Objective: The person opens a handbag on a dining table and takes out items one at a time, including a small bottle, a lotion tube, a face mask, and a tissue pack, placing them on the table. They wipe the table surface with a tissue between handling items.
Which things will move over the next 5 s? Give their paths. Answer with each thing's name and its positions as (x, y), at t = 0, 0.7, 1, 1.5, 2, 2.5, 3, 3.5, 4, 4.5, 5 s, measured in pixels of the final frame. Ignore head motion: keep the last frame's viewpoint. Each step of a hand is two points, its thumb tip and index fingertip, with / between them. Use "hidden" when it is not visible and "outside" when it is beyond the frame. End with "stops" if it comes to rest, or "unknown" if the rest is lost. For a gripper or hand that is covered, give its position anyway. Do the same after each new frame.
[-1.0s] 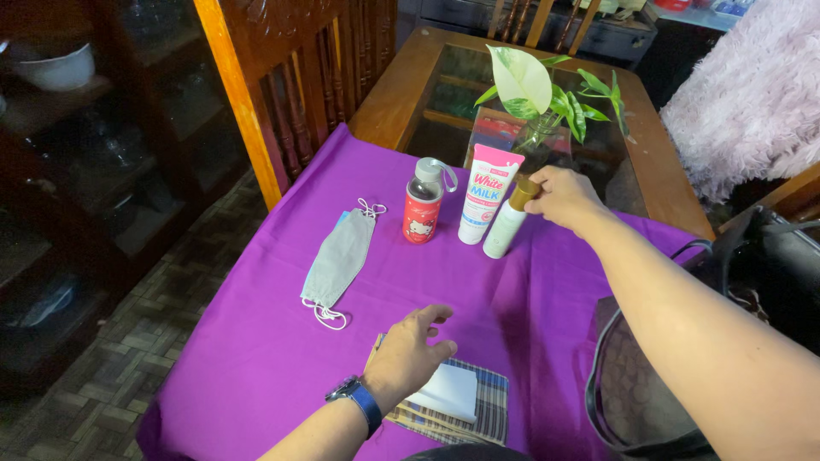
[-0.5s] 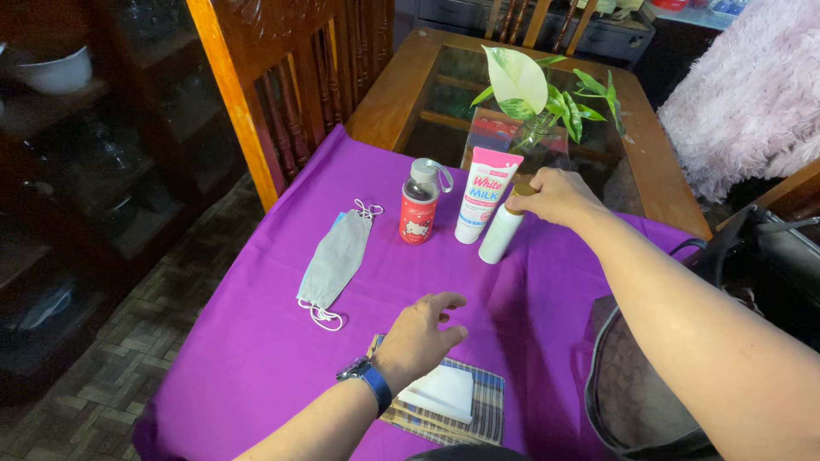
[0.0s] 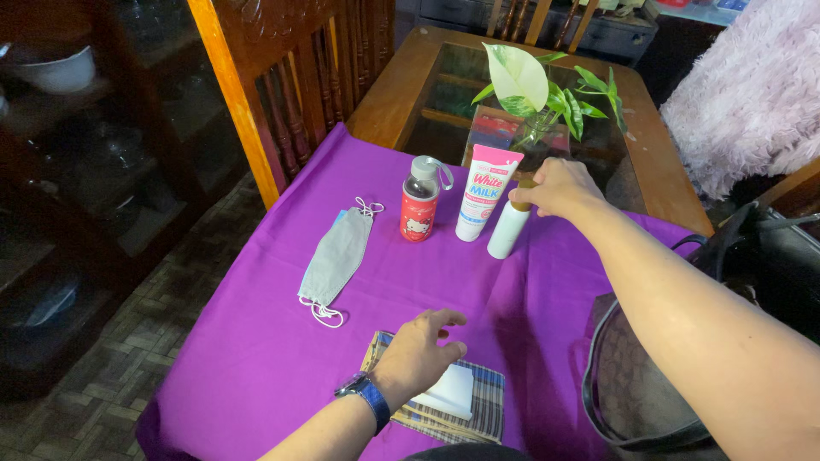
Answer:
left hand: (463, 348)/(461, 322) (458, 351)/(456, 326) (458, 352)/(456, 327) (446, 352)/(444, 328) (445, 352)/(445, 329) (450, 356)/(448, 333) (443, 358)/(443, 334) (447, 359)/(445, 335) (495, 355)/(491, 355) (542, 344)/(551, 351) (634, 343)/(615, 354)
right hand: (514, 198)/(541, 187) (522, 201)/(531, 190) (507, 170)/(515, 134) (502, 154)/(500, 152) (504, 157)/(501, 152) (514, 211)/(525, 201) (513, 205)/(522, 189) (511, 204)/(522, 174) (536, 219)/(553, 201) (616, 240)/(617, 209) (768, 295)/(756, 287)

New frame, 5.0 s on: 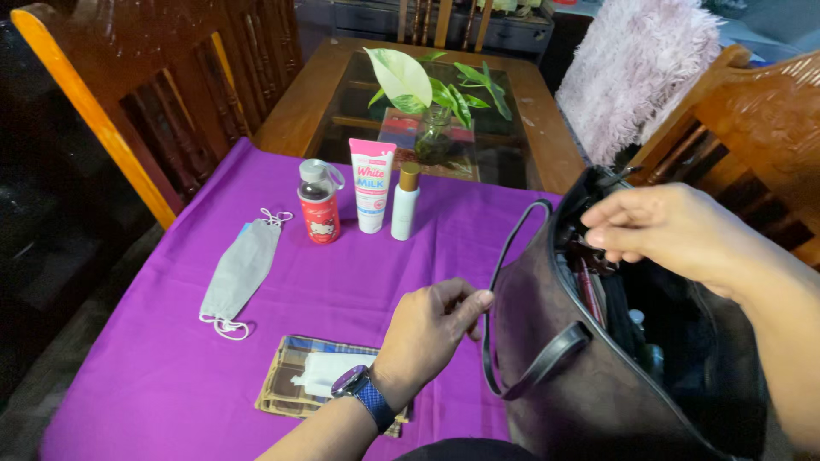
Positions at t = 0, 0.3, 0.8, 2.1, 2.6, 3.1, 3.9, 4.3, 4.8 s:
small clear cap: hidden hidden hidden (554, 256) (507, 280) (479, 294) (405, 297) (382, 281) (358, 237)
small pink bottle: hidden hidden hidden hidden hidden hidden (406, 333) (376, 314) (353, 253)
left hand: (486, 296)/(479, 310) (558, 278)/(555, 278) (580, 303)/(590, 293) (558, 281)/(552, 222) (510, 289)/(514, 288) (490, 305)/(476, 296) (409, 287)/(407, 285) (360, 294)/(351, 279) (304, 349)/(312, 339)
right hand: (594, 237)/(591, 232) (683, 272)/(684, 273) (643, 317)/(637, 303) (563, 234)/(557, 244) (582, 225)/(584, 224) (573, 209)/(576, 218) (408, 328)/(412, 287) (375, 312)/(374, 302) (352, 255)/(360, 240)

